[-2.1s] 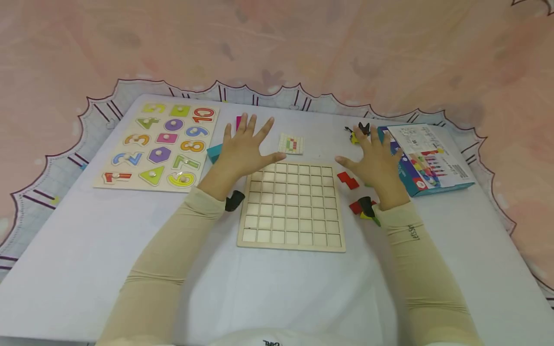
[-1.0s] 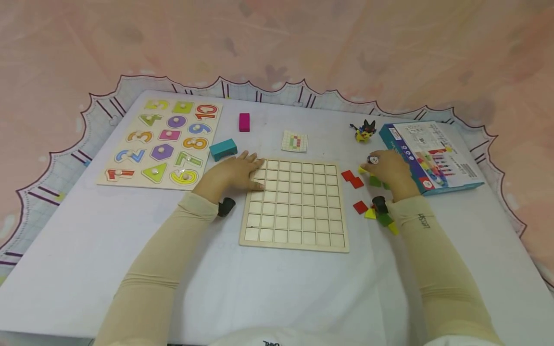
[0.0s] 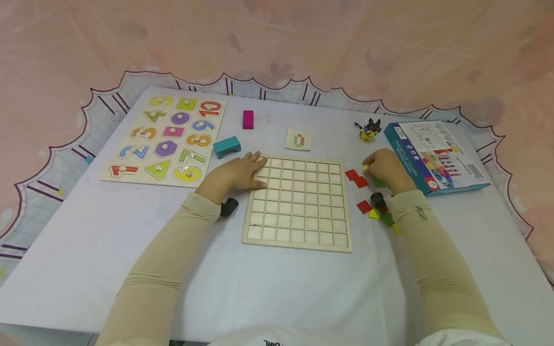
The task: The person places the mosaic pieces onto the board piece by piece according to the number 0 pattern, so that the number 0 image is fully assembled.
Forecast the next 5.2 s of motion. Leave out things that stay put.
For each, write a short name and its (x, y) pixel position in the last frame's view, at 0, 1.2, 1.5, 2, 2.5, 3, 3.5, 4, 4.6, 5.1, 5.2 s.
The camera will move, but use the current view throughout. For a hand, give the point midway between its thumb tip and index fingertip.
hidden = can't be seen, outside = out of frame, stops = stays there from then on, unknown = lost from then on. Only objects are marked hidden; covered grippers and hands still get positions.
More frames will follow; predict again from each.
yellow quarter-circle tile: (366, 167) (352, 165) (329, 165) (299, 171) (291, 175) stops
right hand: (358, 168) (349, 161) (326, 161) (296, 166) (287, 170) (284, 171) (287, 166) (330, 154) (371, 167) (369, 174) (369, 174)

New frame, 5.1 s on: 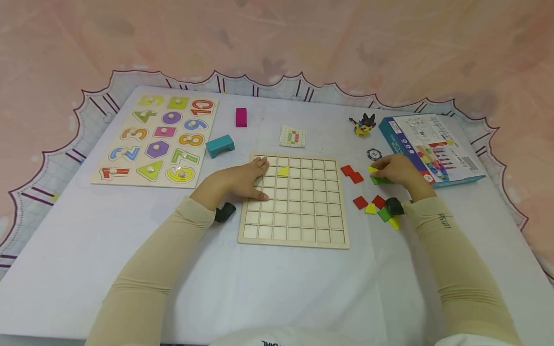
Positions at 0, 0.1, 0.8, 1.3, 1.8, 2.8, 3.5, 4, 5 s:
yellow quarter-circle tile: (373, 170) (372, 170) (373, 170) (364, 163) (335, 160) (309, 172) stops
right hand: (365, 170) (365, 170) (367, 169) (358, 163) (331, 159) (303, 171) (303, 169) (331, 162) (336, 170)

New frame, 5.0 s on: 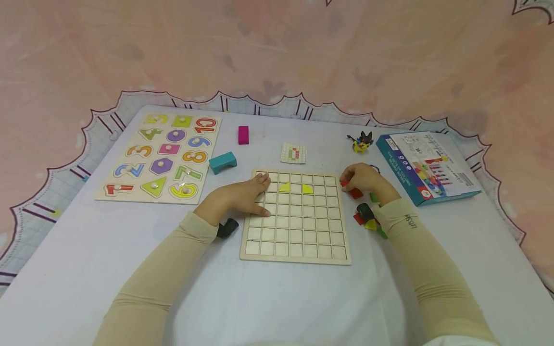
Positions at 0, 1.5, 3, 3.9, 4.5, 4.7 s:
red square tile: (345, 183) (316, 179) (296, 188) stops
right hand: (336, 184) (308, 174) (289, 184) (339, 184) (347, 194) (347, 194)

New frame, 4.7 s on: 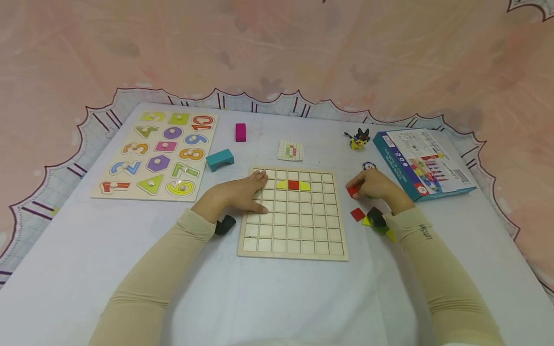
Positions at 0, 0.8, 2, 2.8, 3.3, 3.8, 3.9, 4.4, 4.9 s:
red square tile: (353, 190) (347, 188) (306, 197) stops
red square tile: (357, 214) (357, 214) (357, 214) (357, 214) (356, 213) (356, 211) (357, 212) (337, 200) (310, 206)
right hand: (344, 191) (342, 185) (299, 193) (343, 213) (346, 214) (348, 211) (349, 210) (331, 198) (303, 202)

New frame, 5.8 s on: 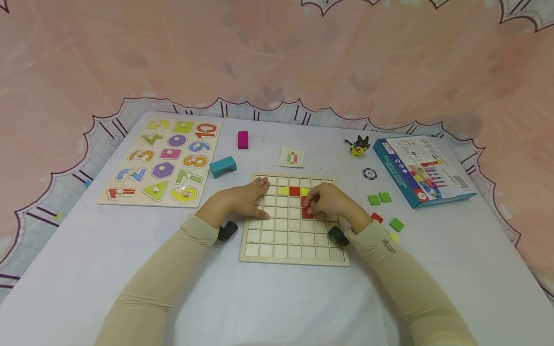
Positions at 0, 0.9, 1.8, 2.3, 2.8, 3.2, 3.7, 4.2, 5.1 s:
red square tile: (377, 218) (377, 218) (374, 218) (375, 217) (360, 210) (328, 215) (308, 220) stops
right hand: (301, 210) (348, 203) (365, 219) (366, 218) (353, 208) (321, 212) (302, 217) (303, 221) (338, 215)

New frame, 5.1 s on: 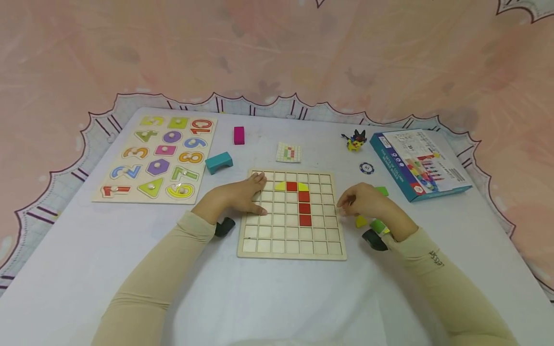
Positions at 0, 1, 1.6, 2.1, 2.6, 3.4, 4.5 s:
yellow quarter-circle tile: hidden (388, 232) (388, 233) (374, 232) (333, 222) (306, 232) (305, 232)
right hand: (335, 210) (379, 234) (379, 235) (369, 229) (331, 218) (302, 229) (332, 215)

